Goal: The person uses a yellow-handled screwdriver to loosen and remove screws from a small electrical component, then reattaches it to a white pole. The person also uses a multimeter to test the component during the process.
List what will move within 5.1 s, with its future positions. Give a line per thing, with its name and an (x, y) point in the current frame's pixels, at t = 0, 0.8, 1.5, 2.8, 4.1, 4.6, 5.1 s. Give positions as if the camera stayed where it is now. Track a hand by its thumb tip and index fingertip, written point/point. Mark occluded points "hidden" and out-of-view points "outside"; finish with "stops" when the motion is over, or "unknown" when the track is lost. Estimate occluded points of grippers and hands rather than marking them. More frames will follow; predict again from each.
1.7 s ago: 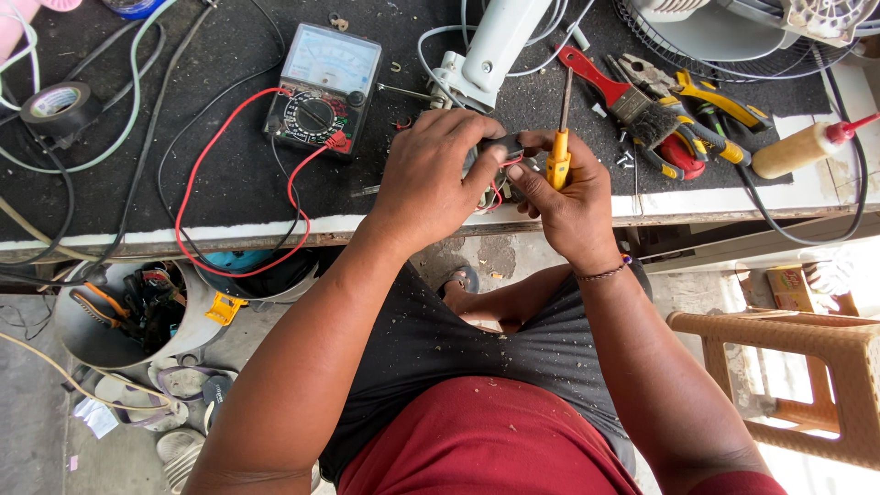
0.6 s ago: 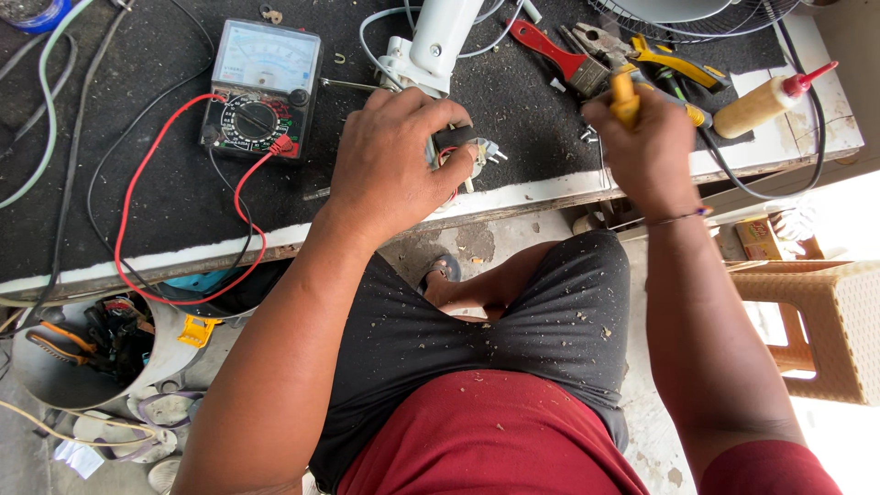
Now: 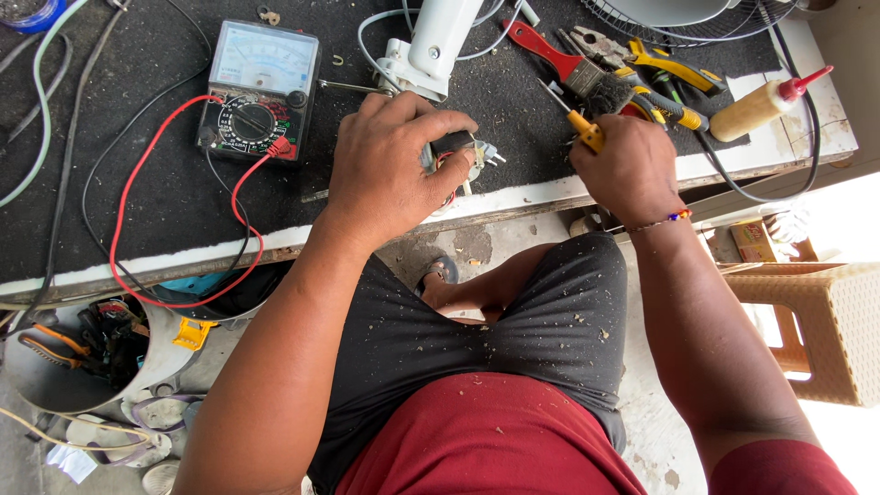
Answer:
yellow-handled screwdriver: (586, 129) (611, 29) (602, 77) (613, 94) (636, 49) (565, 96) (619, 80)
red-handled paintbrush: (567, 66) (568, 38) (571, 30) stops
yellow and black combination pliers: (638, 83) (638, 83) (594, 98) (630, 53) stops
right hand: (584, 146)/(600, 158) (610, 62)/(622, 39) (587, 117)/(600, 71) (603, 104)/(619, 92) (602, 71)/(605, 65) (542, 124)/(541, 109) (591, 105)/(589, 100)

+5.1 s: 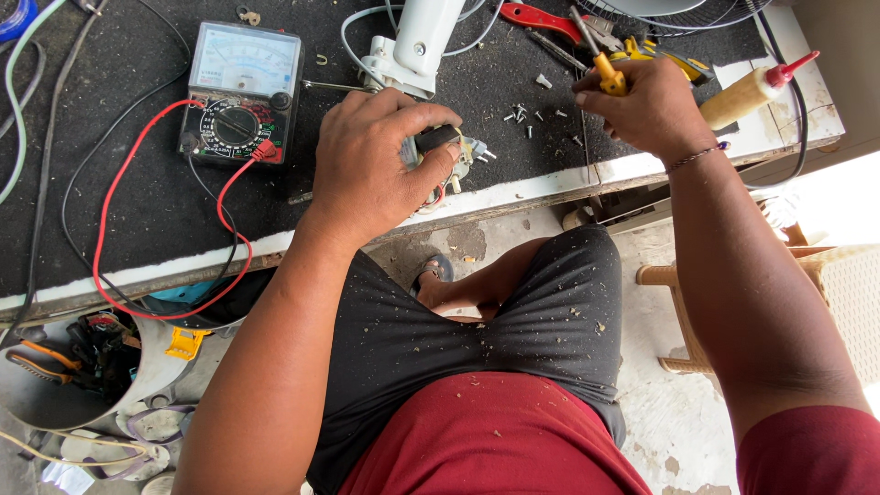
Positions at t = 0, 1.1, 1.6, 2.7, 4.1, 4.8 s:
yellow-handled screwdriver: (608, 73) (593, 59) (610, 78) (599, 66) (590, 76) (576, 81)
right hand: (580, 99)/(578, 94) (569, 90)/(564, 82) (601, 85)/(606, 77) (595, 79)/(598, 59) (592, 95)/(584, 68) (580, 93)/(590, 69)

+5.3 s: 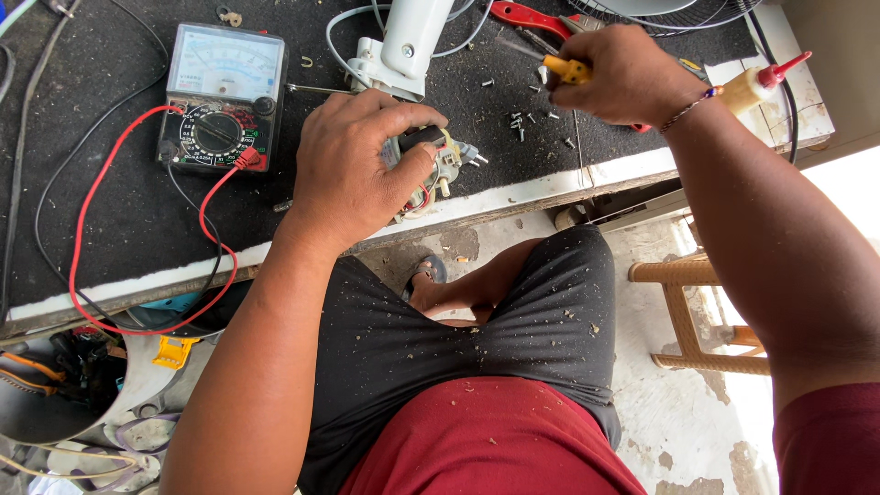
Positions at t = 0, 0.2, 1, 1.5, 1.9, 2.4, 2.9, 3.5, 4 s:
yellow-handled screwdriver: (565, 69) (563, 66) (555, 98) (548, 93) (548, 97) (589, 78) (630, 82) (572, 114) (571, 57)
right hand: (556, 98)/(557, 91) (548, 95)/(542, 82) (553, 120)/(553, 111) (524, 115)/(532, 109) (527, 121)/(536, 117) (556, 107)/(567, 106) (594, 112)/(579, 92) (539, 144)/(549, 130) (545, 82)/(547, 75)

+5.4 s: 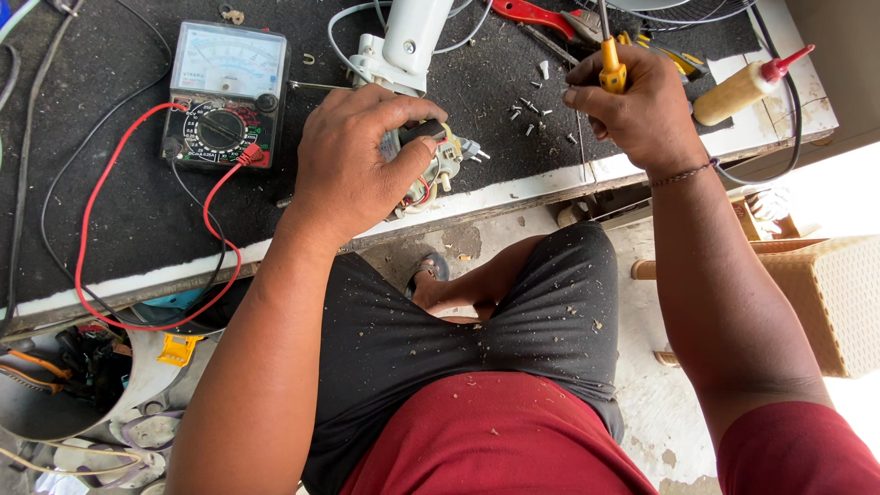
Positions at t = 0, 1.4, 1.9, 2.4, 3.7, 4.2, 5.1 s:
yellow-handled screwdriver: (612, 66) (523, 166) (524, 180) (497, 196) (445, 98) stops
fan motor with plastic gearbox: (428, 159) (416, 192) (412, 191) (414, 199) (404, 194) (394, 194) (384, 173)
white fan pole: (415, 34) (415, 34) (415, 34) (415, 34) (415, 34) (415, 34) outside
black capacitor with red wires: (421, 132) (446, 197) (446, 197) (446, 196) (434, 240) stops
left hand: (430, 139)/(440, 117) (449, 209)/(408, 147) (443, 210)/(422, 147) (442, 211)/(434, 152) (426, 252)/(371, 130) (417, 250)/(351, 151) (396, 234)/(355, 122)
right hand: (564, 95)/(577, 86) (486, 194)/(471, 158) (477, 211)/(482, 176) (458, 213)/(460, 177) (442, 213)/(435, 135) (437, 84)/(411, 42) (408, 82)/(365, 15)

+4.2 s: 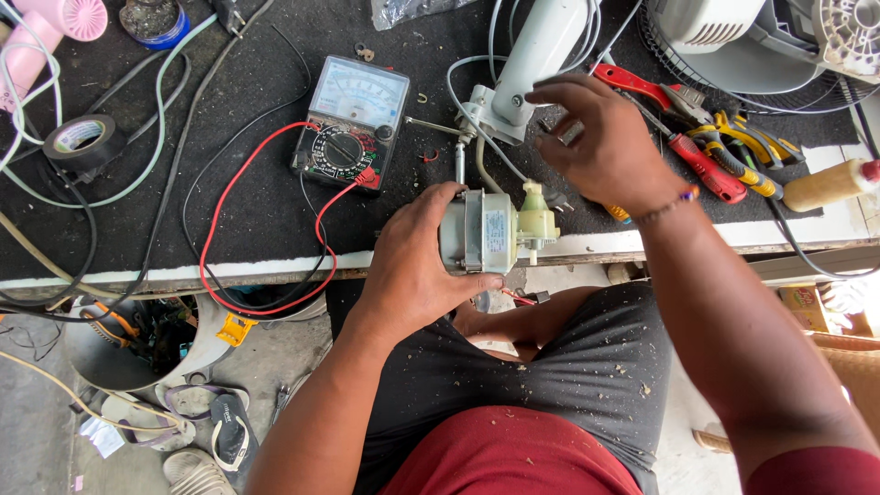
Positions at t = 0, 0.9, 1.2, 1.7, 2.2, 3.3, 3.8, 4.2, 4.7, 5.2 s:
yellow-handled screwdriver: (616, 212) (616, 212) (616, 212) (616, 212) (616, 212) hidden (607, 176) (717, 125) outside outside
fan motor with plastic gearbox: (487, 231) (480, 211) (484, 203) (489, 180) (484, 183) (503, 188) stops
white fan pole: (538, 58) (556, 20) (562, 8) (558, 13) (544, 53) stops
thin metal link arm: (435, 127) (435, 127) (435, 127) (435, 127) (435, 127) (512, 140) (529, 146) stops
left hand: (497, 285)/(456, 188) (480, 267)/(463, 162) (482, 261)/(478, 156) (491, 242)/(481, 126) (487, 240)/(460, 140) (521, 159)/(493, 88) (494, 118)/(482, 58) (496, 112)/(484, 67) (497, 118)/(496, 79) (497, 119)/(497, 85)
right hand: (543, 140)/(527, 100) (514, 132)/(487, 71) (521, 124)/(495, 59) (528, 140)/(484, 76) (450, 88)/(441, 75) (546, 156)/(533, 148) (601, 198)/(612, 171) (698, 138)/(726, 112) outside (587, 14)/outside

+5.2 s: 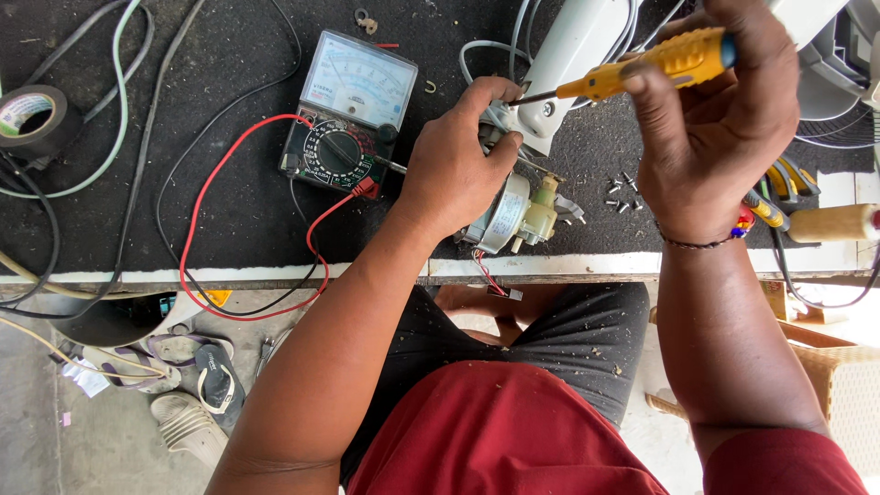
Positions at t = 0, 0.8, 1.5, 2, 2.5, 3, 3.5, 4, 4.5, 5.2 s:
yellow-handled screwdriver: (643, 69) (609, 58) (613, 64) (615, 48) (629, 53) (623, 57) (647, 59) (611, 197) (613, 192) (673, 172)
fan motor with plastic gearbox: (506, 212) (509, 212) (508, 211) (506, 215) (508, 212) (507, 211) (507, 213) (510, 216) (507, 208) (533, 202)
thin metal link arm: (542, 169) (542, 169) (542, 169) (542, 169) (542, 169) (542, 169) (542, 169) (544, 170) (544, 169) (571, 148)
left hand: (511, 139)/(516, 99) (515, 141)/(513, 100) (515, 141)/(513, 100) (515, 141)/(513, 101) (516, 140)/(513, 100) (515, 142)/(513, 102) (515, 141)/(515, 101) (540, 130)/(505, 60) (523, 251)/(513, 143) (554, 239)/(517, 130)
right hand: (639, 71)/(710, 9) (620, 68)/(635, 1) (622, 43)/(643, 24) (630, 53)/outside (614, 37)/(665, 17) (603, 44)/(642, 22) (626, 60)/(650, 48) (566, 196)/(564, 180) (566, 188)/(572, 185) (617, 158)/(622, 157)

